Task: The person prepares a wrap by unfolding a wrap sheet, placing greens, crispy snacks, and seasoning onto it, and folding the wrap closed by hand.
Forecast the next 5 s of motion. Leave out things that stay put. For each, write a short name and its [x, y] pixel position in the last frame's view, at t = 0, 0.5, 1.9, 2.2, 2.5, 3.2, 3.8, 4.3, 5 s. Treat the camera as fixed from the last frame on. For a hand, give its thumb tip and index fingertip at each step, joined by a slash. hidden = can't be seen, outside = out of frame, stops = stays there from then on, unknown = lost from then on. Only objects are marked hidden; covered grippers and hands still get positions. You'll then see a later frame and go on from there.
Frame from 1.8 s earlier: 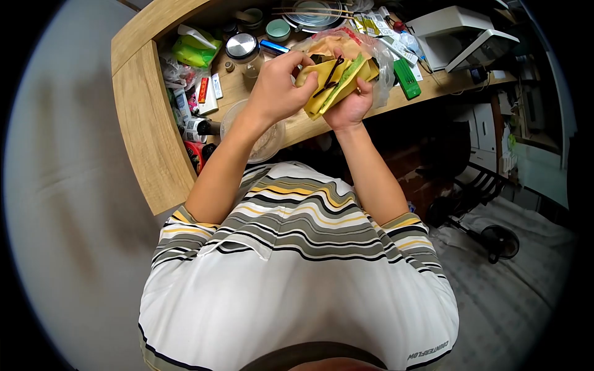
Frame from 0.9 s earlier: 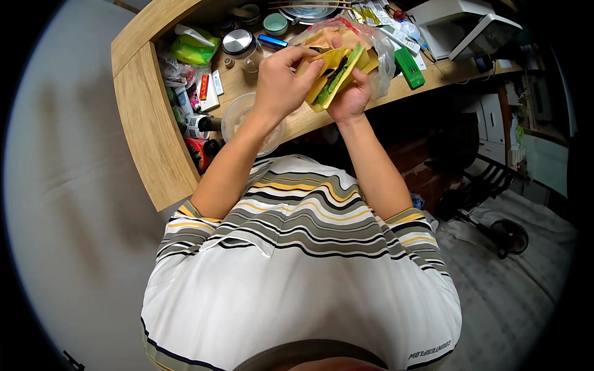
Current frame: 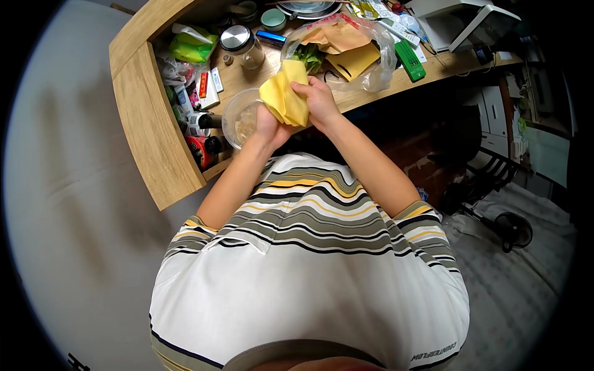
yellow wrap sheet with greens: [286, 95] [271, 105] [262, 99] [269, 98] [272, 97] [282, 91] [306, 88] [312, 85] [325, 78]
fried dough twist: hidden hidden hidden hidden [328, 48] [330, 52] [329, 62] [308, 76] [322, 71]
left hand: [274, 88]/[293, 82] [256, 94]/[285, 85] [247, 89]/[269, 75] [256, 89]/[276, 78] [260, 90]/[278, 79] [265, 80]/[286, 67] [280, 73]/[312, 65] [283, 76]/[316, 68] [295, 70]/[324, 63]
right hand: [294, 81]/[292, 76] [316, 75]/[323, 72] [327, 59]/[336, 59] [328, 50]/[339, 51] [332, 43]/[343, 47] [349, 60]/[354, 56] [356, 91]/[361, 81] [337, 105]/[335, 97] [361, 80]/[360, 70]

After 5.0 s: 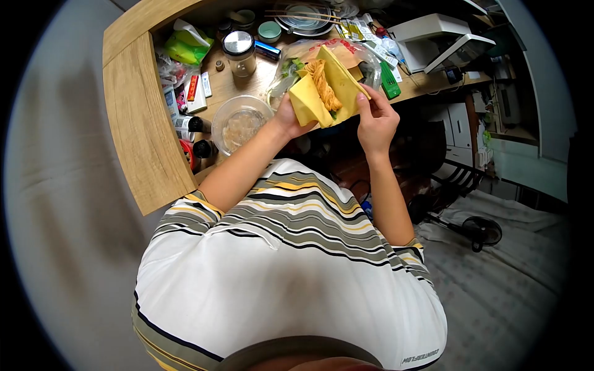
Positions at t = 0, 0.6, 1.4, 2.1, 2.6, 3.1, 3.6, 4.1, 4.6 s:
yellow wrap sheet with greens: [326, 91] [320, 101] [323, 101] [326, 95] [333, 96] [331, 92] [339, 80] [389, 166] [408, 273]
fried dough twist: [322, 84] [313, 75] hidden hidden hidden [332, 71] [351, 71] hidden hidden
left hand: [299, 81]/[323, 77] [303, 87]/[328, 83] [324, 84]/[335, 80] [323, 86]/[329, 74] [318, 86]/[332, 74] [325, 88]/[334, 75] [338, 97]/[331, 73] [346, 154]/[373, 133] [371, 249]/[388, 248]
right hand: [360, 95]/[359, 86] [342, 110]/[333, 99] [328, 101]/[334, 77] [340, 87]/[342, 84] [352, 81]/[354, 76] [340, 82]/[341, 79] [344, 98]/[352, 75] [382, 171]/[402, 145] [405, 278]/[427, 232]

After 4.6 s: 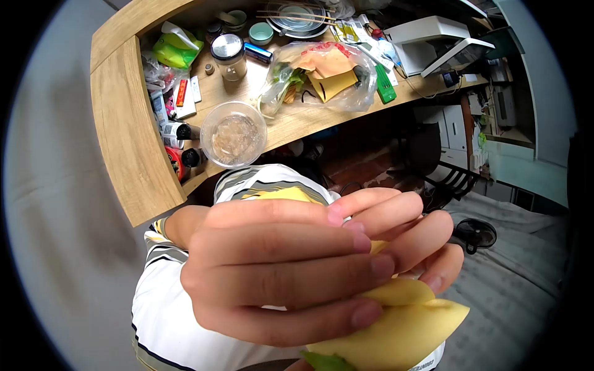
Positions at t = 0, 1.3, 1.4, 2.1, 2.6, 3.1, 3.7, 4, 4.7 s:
yellow wrap sheet with greens: [394, 325] [296, 136] [296, 136] [292, 128] [301, 123] [300, 87] [328, 96] [331, 94] [347, 66]
fried dough twist: hidden [306, 107] [305, 107] [300, 88] hidden hidden hidden hidden hidden
yellow and white snack packet: hidden hidden hidden hidden [352, 33] [352, 33] [354, 29] [350, 32] [398, 26]
left hand: [357, 298]/[375, 304] [288, 144]/[289, 111] [285, 139]/[288, 109] [290, 123]/[296, 105] [301, 123]/[303, 103] [296, 79]/[297, 64] [323, 93]/[304, 81] [327, 93]/[315, 93] [348, 65]/[346, 54]
right hand: [392, 323]/[419, 283] [302, 152]/[322, 112] [301, 147]/[317, 112] [307, 137]/[327, 113] [314, 163]/[325, 159] [412, 142]/[414, 136] [352, 35]/[356, 35] [349, 33]/[350, 32] [400, 35]/[394, 40]

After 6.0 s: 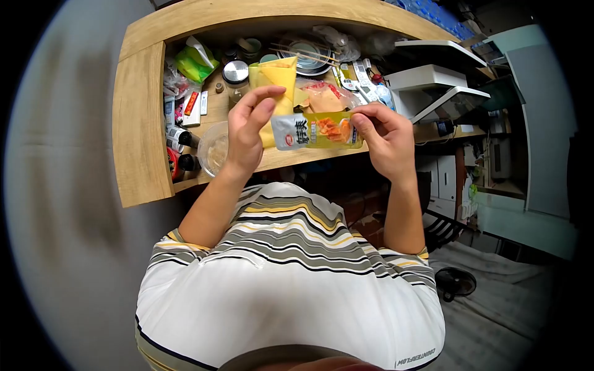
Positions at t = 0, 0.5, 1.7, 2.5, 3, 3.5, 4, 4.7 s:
yellow wrap sheet with greens: [275, 88] [323, 130] [333, 126] [342, 135] [333, 122] [321, 119] [347, 143] [449, 175]
fried dough twist: hidden hidden hidden hidden hidden [329, 115] [351, 140] [450, 174]
yellow and white snack packet: [316, 131] [314, 170] hidden [337, 167] [328, 157] [317, 147] [418, 173] [454, 185]
yellow packet end strip: hidden hidden hidden hidden hidden [347, 132] [378, 151] [452, 178]
left hand: [276, 100]/[281, 87] [331, 161]/[325, 144] [334, 149]/[331, 140] [341, 156]/[342, 150] [335, 144]/[336, 136] [327, 142]/[327, 134] [349, 166]/[350, 156] [446, 182]/[445, 182]
right hand: [358, 113]/[354, 108] [336, 142]/[340, 141] [346, 146]/[350, 145] [348, 150]/[353, 153] [345, 134]/[346, 140] [357, 121]/[344, 134] [395, 148]/[379, 149] [454, 179]/[450, 177]

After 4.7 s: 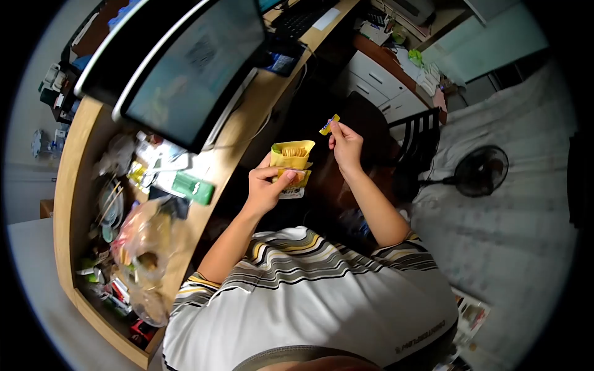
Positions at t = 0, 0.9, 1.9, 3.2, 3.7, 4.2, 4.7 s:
yellow wrap sheet with greens: [291, 157] [321, 101] [139, 275] [119, 330] [122, 319] [126, 316] [129, 322]
fried dough twist: [293, 152] [322, 100] [128, 266] hidden hidden [111, 311] [118, 317]
yellow and white snack packet: [293, 184] [324, 108] [165, 295] [133, 337] [129, 319] [123, 330] [147, 343]
left hand: [293, 175]/[296, 171] [324, 109]/[325, 105] [142, 289]/[142, 275] [124, 338]/[122, 326] [125, 327]/[120, 318] [120, 324]/[115, 310] [129, 330]/[124, 319]
right hand: [332, 122]/[327, 125] [304, 67]/[305, 67] [161, 286]/[149, 257] [135, 342]/[120, 327] [129, 322]/[127, 313] [123, 333]/[120, 324] [152, 346]/[149, 341]

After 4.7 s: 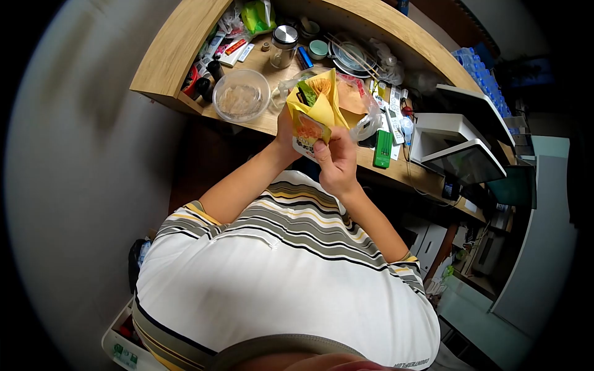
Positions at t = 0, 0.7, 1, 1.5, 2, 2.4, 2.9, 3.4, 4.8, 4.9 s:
yellow wrap sheet with greens: [316, 104] [290, 116] [289, 116] [291, 122] [294, 126] [295, 126] [293, 125] [295, 126] [299, 123] [298, 122]
fried dough twist: [322, 88] [321, 99] [318, 104] [326, 93] [327, 100] [329, 98] [329, 99] [333, 98] [317, 97] [315, 96]
yellow and white snack packet: [311, 137] [328, 135] [350, 120] [335, 123] [341, 132] [338, 131] [340, 130] [342, 129] [336, 130] [335, 130]
left hand: [288, 94]/[320, 96] [307, 121]/[312, 97] [300, 102]/[316, 92] [285, 99]/[309, 93] [287, 103]/[313, 96] [297, 106]/[312, 95] [314, 127]/[319, 101] [299, 110]/[314, 100] [293, 96]/[327, 92] [292, 96]/[326, 91]
right hand: [312, 146]/[317, 141] [342, 137]/[339, 128] [363, 117]/[363, 110] [342, 140]/[347, 131] [350, 142]/[356, 141] [344, 140]/[352, 140] [347, 130]/[353, 139] [357, 133]/[356, 137] [341, 127]/[344, 132] [339, 127]/[342, 134]

